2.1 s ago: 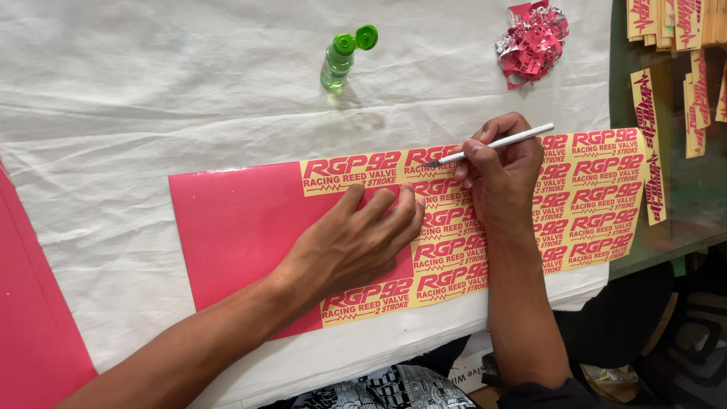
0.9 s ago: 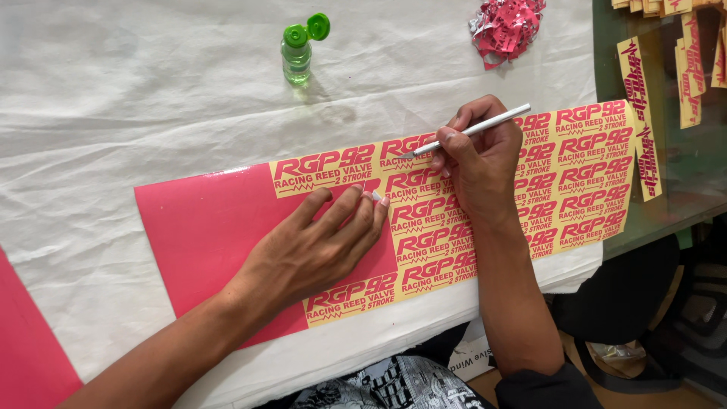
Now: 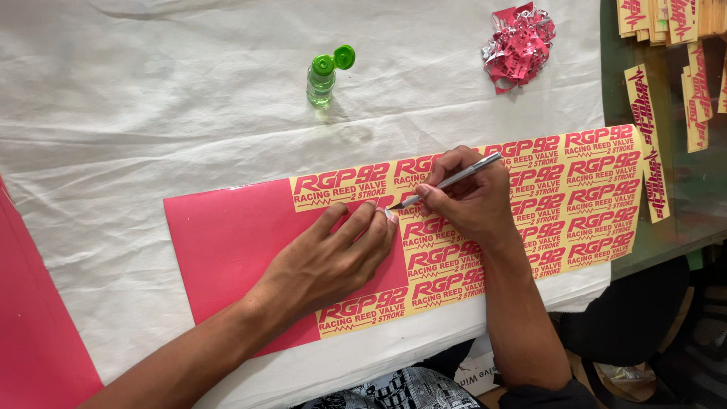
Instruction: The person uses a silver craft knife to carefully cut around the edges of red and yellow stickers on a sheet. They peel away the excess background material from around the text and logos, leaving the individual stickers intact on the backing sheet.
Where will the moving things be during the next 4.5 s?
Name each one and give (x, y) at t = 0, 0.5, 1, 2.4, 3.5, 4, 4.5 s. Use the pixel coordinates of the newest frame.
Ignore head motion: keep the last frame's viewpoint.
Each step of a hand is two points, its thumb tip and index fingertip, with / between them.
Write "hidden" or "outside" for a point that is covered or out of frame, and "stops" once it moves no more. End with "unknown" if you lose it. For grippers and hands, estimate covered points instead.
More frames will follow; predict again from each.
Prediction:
silver craft knife: (445, 182) (448, 180) (464, 165) (471, 149) (451, 225) stops
left hand: (370, 242)/(391, 220) (374, 240)/(388, 222) (371, 238)/(380, 228) (364, 242)/(378, 227) (360, 238)/(371, 223) stops
right hand: (416, 187)/(434, 182) (418, 182)/(435, 179) (435, 166)/(455, 165) (447, 151)/(462, 148) (425, 216)/(442, 221) stops

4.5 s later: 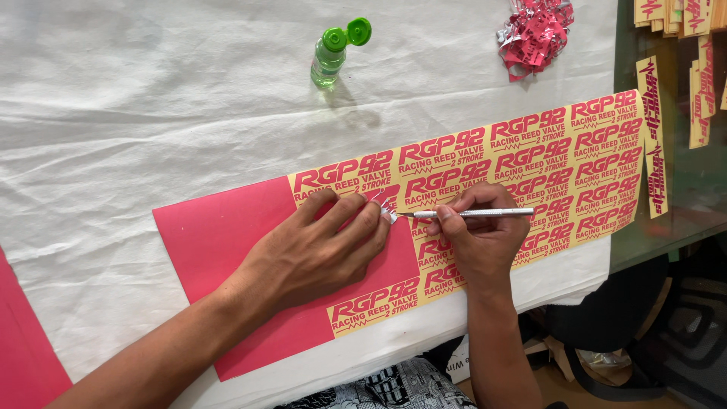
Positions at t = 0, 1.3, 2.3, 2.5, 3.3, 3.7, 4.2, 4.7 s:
left hand: (374, 234)/(382, 218) (373, 237)/(382, 216) (371, 232)/(379, 219) (373, 233)/(379, 219) (370, 229)/(377, 220) (369, 229)/(378, 219) (369, 226)/(376, 221) (369, 228)/(372, 228)

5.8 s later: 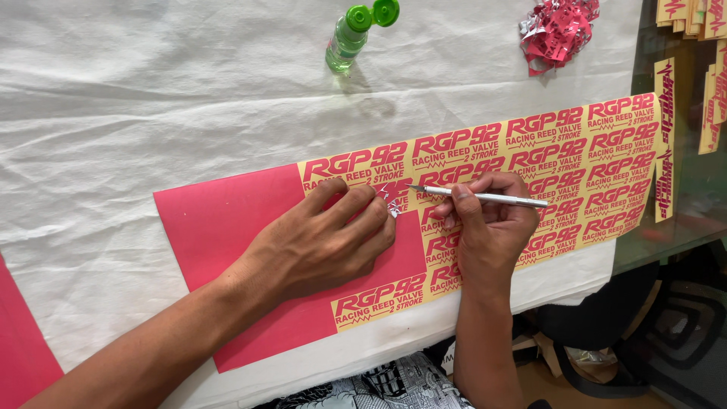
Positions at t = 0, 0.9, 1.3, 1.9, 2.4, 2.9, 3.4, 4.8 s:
silver craft knife: (479, 195) (478, 194) (478, 194) (474, 193) (469, 202) (461, 203) (474, 201) (474, 208)
right hand: (457, 183)/(473, 192) (458, 182)/(472, 191) (457, 184)/(472, 191) (452, 182)/(467, 189) (445, 192)/(462, 197) (434, 194)/(452, 197) (450, 191)/(467, 196) (451, 194)/(467, 202)

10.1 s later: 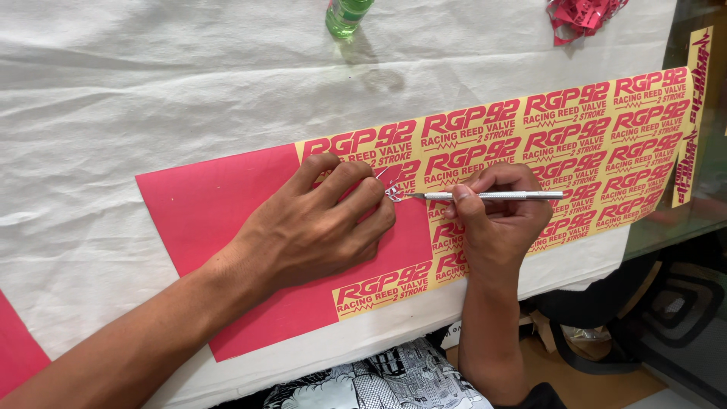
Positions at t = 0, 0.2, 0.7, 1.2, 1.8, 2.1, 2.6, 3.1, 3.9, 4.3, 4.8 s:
silver craft knife: (487, 195) (487, 195) (486, 198) (489, 196) (486, 197) (480, 199) (481, 197) (482, 198) (481, 197) (476, 198) (497, 207)
right hand: (458, 181)/(475, 189) (458, 181)/(475, 189) (459, 185)/(476, 193) (461, 185)/(478, 190) (460, 183)/(478, 191) (452, 187)/(471, 192) (454, 185)/(473, 191) (455, 185)/(473, 193) (456, 187)/(472, 193) (448, 188)/(467, 192) (470, 188)/(491, 199)

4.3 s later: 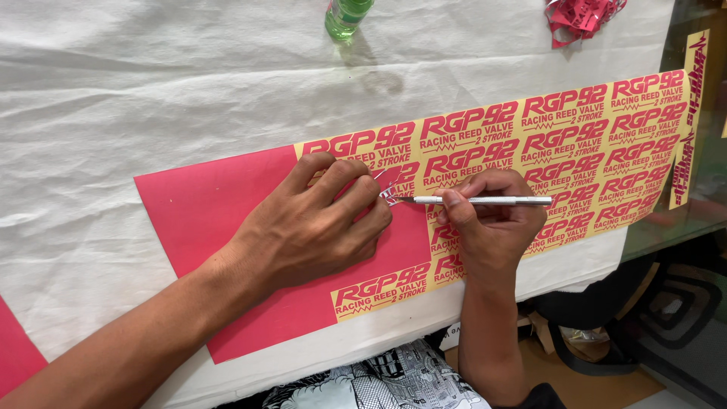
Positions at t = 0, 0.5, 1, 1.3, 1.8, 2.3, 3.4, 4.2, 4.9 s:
silver craft knife: (475, 200) (496, 209) (478, 193) (474, 196) (482, 194) (481, 193) (487, 192) (474, 198) (475, 195)
left hand: (384, 210)/(370, 210) (381, 209)/(370, 210) (382, 209)/(369, 210) (383, 209)/(369, 210) (383, 210)/(379, 220) (391, 211)/(379, 223) (391, 202)/(370, 218) stops
right hand: (447, 189)/(466, 194) (469, 190)/(490, 201) (453, 182)/(471, 187) (449, 186)/(467, 188) (457, 180)/(476, 189) (457, 179)/(478, 187) (464, 179)/(483, 187) (447, 186)/(467, 192) (448, 183)/(467, 188)

